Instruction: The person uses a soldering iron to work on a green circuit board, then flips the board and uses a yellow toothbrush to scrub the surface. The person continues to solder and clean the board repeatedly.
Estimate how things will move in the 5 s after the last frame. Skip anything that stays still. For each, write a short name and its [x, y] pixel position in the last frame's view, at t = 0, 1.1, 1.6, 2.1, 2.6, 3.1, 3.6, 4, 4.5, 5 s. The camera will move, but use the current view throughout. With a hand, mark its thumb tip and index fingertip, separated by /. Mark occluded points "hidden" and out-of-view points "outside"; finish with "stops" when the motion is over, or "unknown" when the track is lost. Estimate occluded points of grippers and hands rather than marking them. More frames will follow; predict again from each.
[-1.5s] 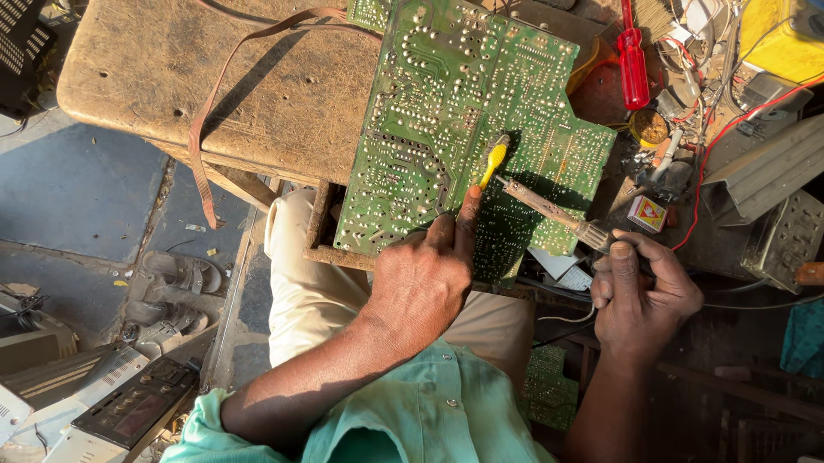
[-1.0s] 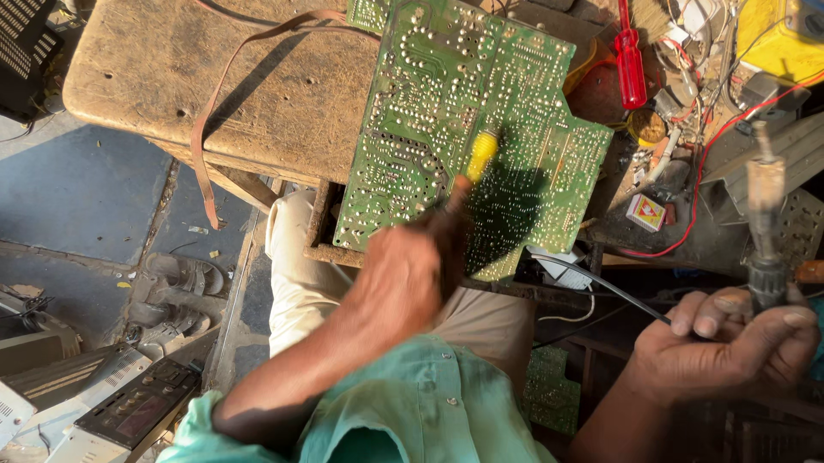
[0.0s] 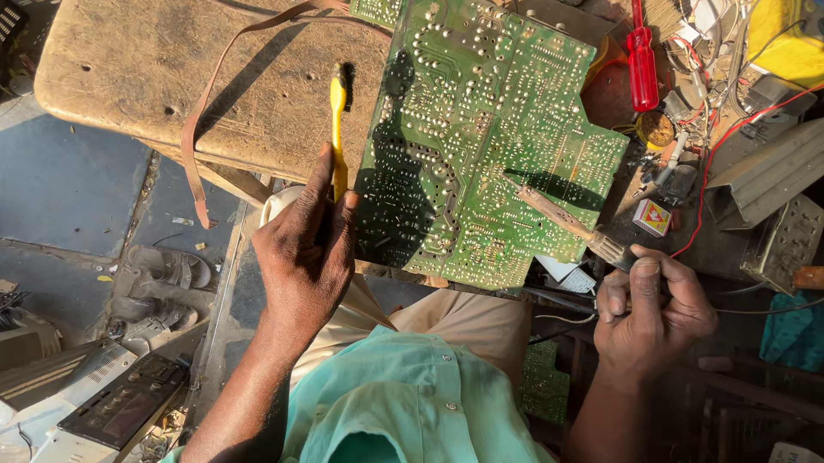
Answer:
yellow toothbrush: [339, 145] [346, 135] [356, 142] [477, 189] [485, 183] [467, 185] [340, 133] [341, 130] [347, 131] [434, 175]
soldering iron: [599, 243] [603, 229] [603, 222] [597, 223] [774, 238] [625, 234] [598, 237] [600, 230] stops
left hand: [351, 200]/[324, 149] [356, 193]/[337, 143] [365, 196]/[346, 139] [455, 254]/[458, 189] [442, 246]/[453, 192] [443, 250]/[447, 204] [353, 186]/[329, 138] [356, 186]/[332, 138] [360, 191]/[339, 138] [427, 234]/[420, 171]
right hand: [645, 261]/[630, 262] [654, 249]/[658, 240] [648, 231]/[643, 233] [641, 234]/[640, 232] [797, 295]/[750, 313] [680, 257]/[655, 261] [646, 251]/[631, 254] [645, 246]/[638, 246] [643, 239]/[642, 239] [636, 238]/[635, 235]

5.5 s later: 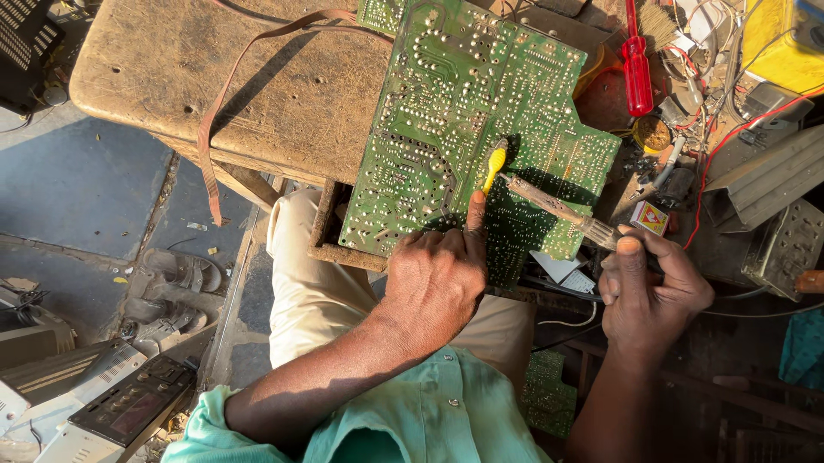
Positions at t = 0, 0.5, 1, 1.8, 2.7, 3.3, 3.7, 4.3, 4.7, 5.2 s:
yellow toothbrush: [485, 189] [475, 170] [351, 131] [343, 134] [350, 134] [480, 191] [481, 190] [355, 146] [330, 143] [335, 141]
soldering iron: [591, 228] [682, 239] [594, 240] [595, 242] [591, 237] [585, 236] [730, 252] [597, 239] stops
left hand: [462, 266]/[473, 194] [446, 261]/[468, 221] [366, 185]/[343, 135] [357, 184]/[334, 140] [365, 190]/[341, 136] [451, 265]/[468, 189] [436, 241]/[442, 232] [365, 197]/[349, 146] [342, 192]/[320, 144] [347, 193]/[326, 147]
right hand: [627, 240]/[620, 241] [735, 282]/[708, 280] [643, 256]/[628, 260] [639, 254]/[628, 260] [624, 251]/[632, 248] [622, 249]/[620, 243] [778, 313]/[739, 295] [646, 259]/[637, 261] [642, 254]/[632, 260] [635, 252]/[626, 258]

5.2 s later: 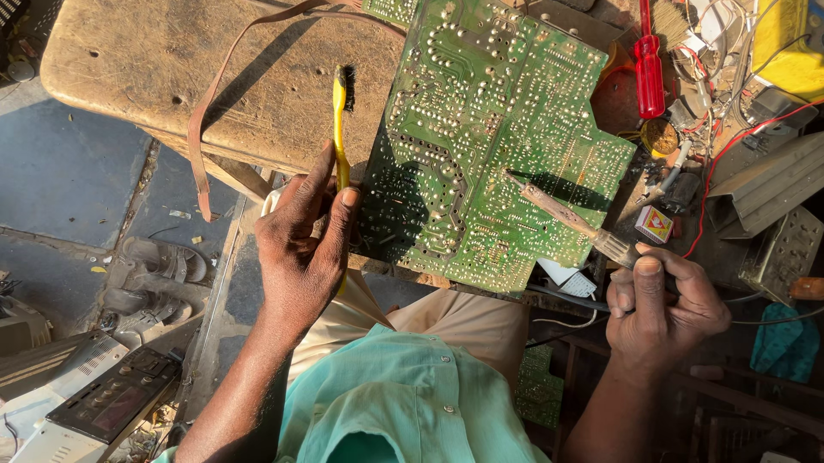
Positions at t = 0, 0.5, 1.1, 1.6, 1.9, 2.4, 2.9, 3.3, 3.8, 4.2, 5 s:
yellow toothbrush: [339, 140] [339, 142] [339, 141] [342, 141] [349, 145] [495, 191] [489, 180] [388, 157] [335, 143] [329, 143] [500, 190]
soldering iron: [604, 242] [606, 241] [608, 242] [607, 240] [605, 238] [603, 240] [681, 247] [610, 241] [603, 234] [605, 230] [644, 229]
left hand: [352, 196]/[329, 146] [351, 198]/[330, 148] [352, 199]/[331, 148] [353, 197]/[331, 147] [365, 205]/[339, 149] [466, 267]/[486, 188] [455, 293]/[455, 308] [402, 221]/[386, 164] [352, 197]/[325, 148] [349, 196]/[321, 149] [464, 278]/[490, 194]
right hand: [648, 258]/[638, 263] [652, 260]/[645, 263] [658, 261]/[650, 263] [649, 258]/[648, 260] [648, 253]/[649, 254] [647, 258]/[641, 257] [725, 283]/[696, 281] [659, 262]/[648, 263] [649, 250]/[639, 254] [653, 246]/[643, 247] [696, 249]/[676, 251]

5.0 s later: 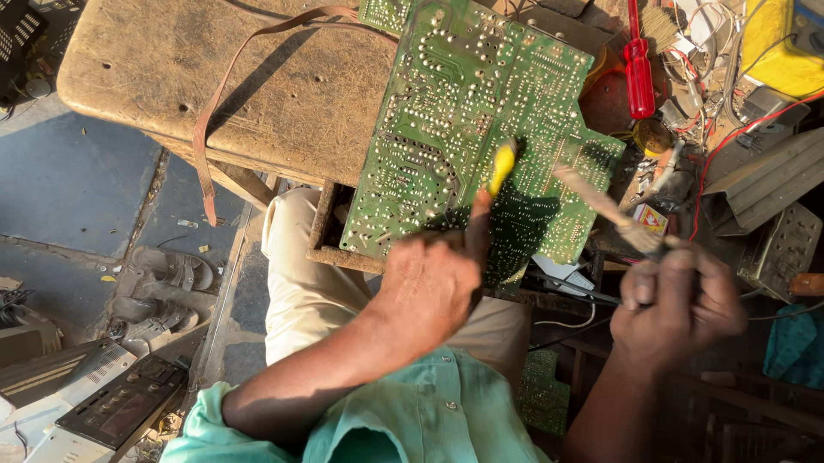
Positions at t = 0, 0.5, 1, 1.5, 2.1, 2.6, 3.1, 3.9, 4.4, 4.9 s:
yellow toothbrush: [492, 193] [495, 292] [329, 140] [326, 143] [369, 157] [488, 194] [504, 181] [352, 136] [351, 140] [478, 188]
soldering iron: [633, 231] [650, 242] [602, 241] [600, 237] [600, 235] [593, 237] [692, 251] [599, 239] [598, 237] [592, 235]
left hand: [458, 278]/[482, 196] [474, 319]/[484, 302] [345, 192]/[322, 145] [342, 197]/[320, 152] [380, 218]/[354, 163] [460, 269]/[474, 194] [452, 255]/[462, 243] [361, 192]/[341, 144] [366, 195]/[344, 145] [469, 244]/[466, 178]
right hand: [683, 250]/[665, 253] [705, 261]/[677, 263] [649, 256]/[638, 262] [647, 254]/[646, 251] [641, 250]/[642, 248] [631, 251]/[629, 248] [741, 288]/[710, 287] [646, 255]/[637, 262] [643, 253]/[634, 254] [634, 247]/[626, 247]

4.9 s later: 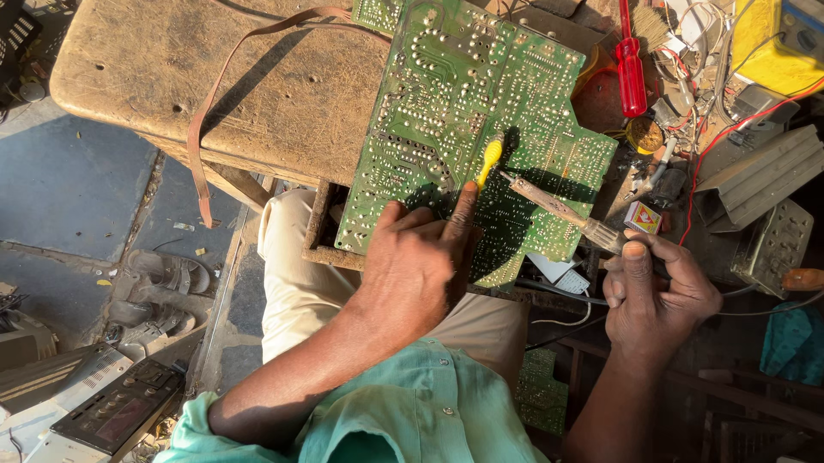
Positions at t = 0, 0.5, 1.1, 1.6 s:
yellow toothbrush: [479, 184] [501, 173] [342, 143] [333, 140]
soldering iron: [592, 230] [680, 241] [599, 239] [594, 240]
left hand: [470, 241]/[467, 174] [459, 251]/[477, 181] [352, 189]/[333, 143] [346, 190]/[324, 144]
right hand: [634, 242]/[626, 243] [729, 278]/[698, 276] [646, 258]/[638, 259] [637, 256]/[630, 257]

